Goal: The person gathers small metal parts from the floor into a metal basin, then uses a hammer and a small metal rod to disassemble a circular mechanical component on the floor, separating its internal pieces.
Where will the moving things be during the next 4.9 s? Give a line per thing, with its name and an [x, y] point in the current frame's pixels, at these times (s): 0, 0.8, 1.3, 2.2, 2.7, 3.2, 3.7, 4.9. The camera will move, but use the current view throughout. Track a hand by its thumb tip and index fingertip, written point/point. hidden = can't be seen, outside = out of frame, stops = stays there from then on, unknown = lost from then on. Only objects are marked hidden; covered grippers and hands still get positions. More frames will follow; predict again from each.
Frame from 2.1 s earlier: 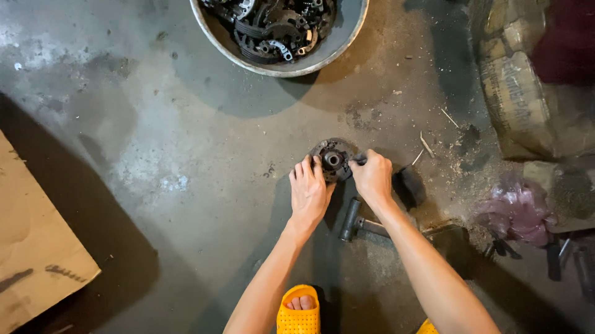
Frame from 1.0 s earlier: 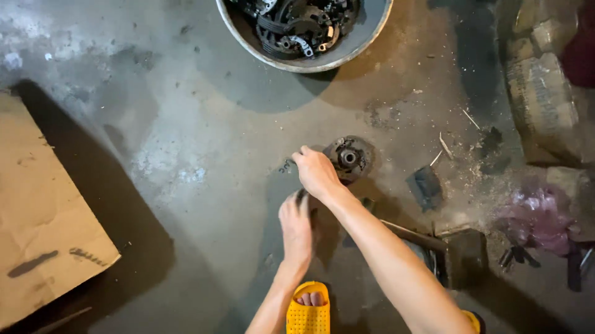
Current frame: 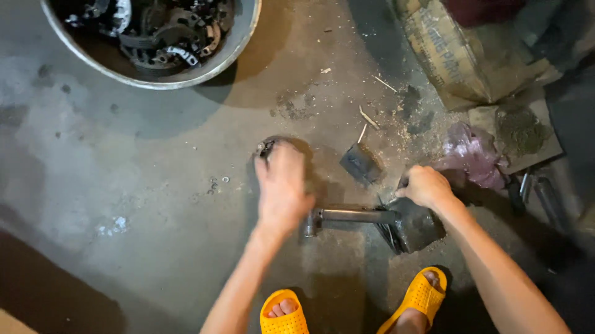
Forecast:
round metal clutch hub plate: [277, 153] [277, 153] [277, 153] [276, 177] [280, 173] stops
spring-linked curved clutch shoes: [282, 162] [282, 162] [282, 162] [277, 177] [280, 173] [286, 175] stops
metal pliers: [388, 228] [398, 241] [368, 148] [250, 178] [258, 180] [283, 148] [304, 138] [312, 133]
left hand: [309, 197]/[301, 156] [296, 193]/[276, 164] [288, 177]/[268, 162] [266, 177]/[265, 178] [267, 175]/[264, 178] [266, 175]/[264, 177] [258, 171]/[260, 171] [258, 164]/[260, 166]
right hand: [397, 193]/[402, 190] [417, 248]/[423, 247] [416, 124]/[421, 106] [287, 176]/[298, 177] [288, 173]/[296, 176] [303, 156]/[313, 163] [316, 169]/[320, 151] [312, 193]/[313, 182]

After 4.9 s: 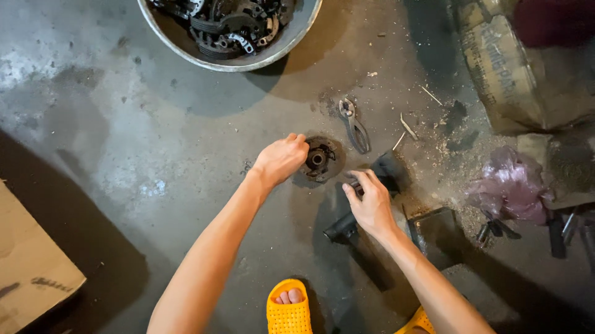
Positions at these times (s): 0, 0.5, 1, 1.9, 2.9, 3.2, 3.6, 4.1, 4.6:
left hand: [294, 151]/[296, 153] [293, 149]/[294, 148] [300, 152]/[300, 158] [301, 150]/[305, 153] [293, 152]/[300, 154] [293, 155]/[300, 153] [293, 160]/[287, 153] [283, 196]/[278, 187] [267, 197]/[266, 190]
right hand: [345, 186]/[348, 175] [346, 190]/[349, 178] [344, 196]/[346, 186] [339, 206]/[342, 196] [339, 209]/[340, 199] [340, 208]/[341, 198] [336, 198]/[336, 190] [296, 155]/[298, 150] [305, 166]/[307, 159]

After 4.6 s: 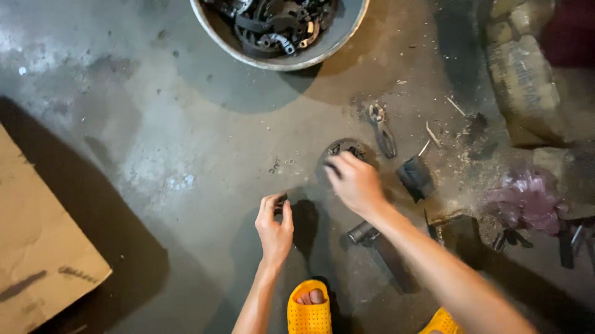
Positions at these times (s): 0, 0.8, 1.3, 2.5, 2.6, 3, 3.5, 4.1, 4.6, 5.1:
steel hammer: [380, 249] [406, 213] [368, 182] [388, 188] [377, 179] [378, 177] [385, 177] [393, 189] [372, 179] [378, 177]
left hand: [287, 201]/[287, 193] [356, 183]/[333, 137] [354, 186]/[335, 134] [356, 189]/[341, 133] [353, 191]/[343, 136] [353, 187]/[345, 136] [348, 185]/[342, 132] [356, 179]/[336, 130] [355, 189]/[340, 132] [350, 189]/[342, 131]
right hand: [324, 170]/[327, 163] [384, 217]/[392, 193] [358, 178]/[361, 156] [366, 182]/[372, 158] [364, 181]/[369, 158] [368, 183]/[372, 164] [371, 184]/[377, 161] [376, 187]/[380, 165] [362, 179]/[364, 161] [365, 177]/[368, 156]

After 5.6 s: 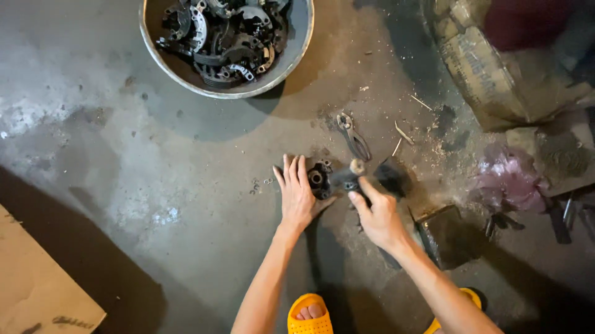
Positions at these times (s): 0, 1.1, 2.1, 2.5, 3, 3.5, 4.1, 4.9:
round metal clutch hub plate: [317, 178] [315, 180] [307, 196] stops
spring-linked curved clutch shoes: [317, 178] [318, 179] [249, 212] [243, 228] [257, 220] [259, 225] [270, 243] [278, 230]
steel hammer: [363, 195] [332, 191] [353, 266] stops
left hand: [330, 204]/[304, 156] [334, 201]/[308, 152] [272, 229]/[225, 197] [266, 240]/[219, 212] [278, 238]/[225, 210] [250, 237]/[247, 223] [235, 246]/[253, 233] [270, 235]/[267, 228]
right hand: [354, 196]/[355, 180] [331, 198]/[330, 176] [338, 176]/[335, 172] [340, 159]/[345, 160] [268, 223]/[274, 210] [273, 228]/[273, 215] [282, 238]/[278, 221] [277, 228]/[274, 210]

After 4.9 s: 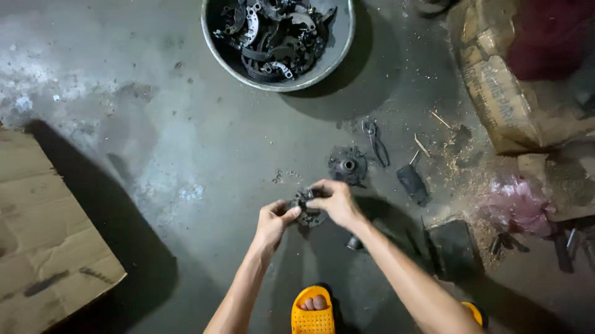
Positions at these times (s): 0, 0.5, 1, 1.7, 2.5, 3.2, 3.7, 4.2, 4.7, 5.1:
spring-linked curved clutch shoes: [308, 208] [303, 204] [284, 193] [302, 208] [306, 204] [300, 190] [300, 193] [276, 193] [272, 191] [283, 190]
left hand: [301, 210]/[297, 205] [296, 206]/[293, 204] [276, 196]/[275, 190] [286, 219]/[295, 198] [295, 205]/[291, 202] [304, 191]/[302, 190] [306, 193]/[300, 188] [280, 200]/[272, 198] [278, 191]/[271, 193] [290, 186]/[285, 187]
right hand: [308, 206]/[308, 189] [305, 210]/[307, 197] [318, 187]/[325, 181] [306, 214]/[299, 193] [308, 210]/[310, 195] [315, 188]/[320, 183] [319, 189]/[316, 190] [363, 170]/[363, 171] [399, 225]/[408, 224] [412, 237]/[420, 221]

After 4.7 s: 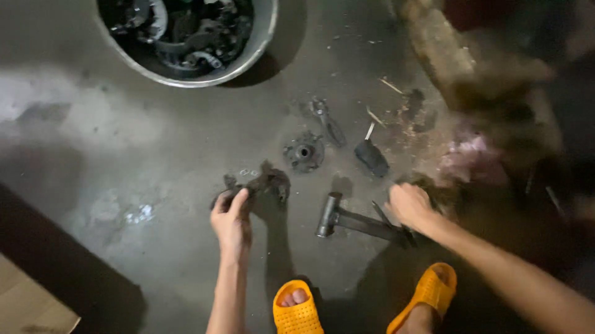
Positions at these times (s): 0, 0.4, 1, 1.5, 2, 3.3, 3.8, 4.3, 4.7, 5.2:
spring-linked curved clutch shoes: [242, 189] [253, 186] [252, 183] [255, 186] [260, 183] [262, 188] [263, 182] stops
thin metal rod: [407, 215] [405, 210] [284, 202] [272, 199] hidden [272, 202] [280, 201] [279, 197] [277, 195] hidden
left hand: [248, 189]/[241, 191] [261, 181]/[256, 183] [268, 179]/[259, 182] [271, 180]/[263, 183] [261, 174]/[267, 176] [252, 179]/[266, 176] [263, 180]/[265, 175] [263, 178]/[263, 174] [267, 178]/[267, 172] [261, 173]/[268, 171]
right hand: [387, 205]/[397, 201] [400, 218]/[409, 199] [302, 199]/[295, 185] [287, 196]/[282, 184] [282, 189]/[267, 176] [286, 196]/[284, 183] [290, 196]/[285, 193] [287, 196]/[287, 193] [286, 192]/[286, 189] [278, 188]/[268, 173]

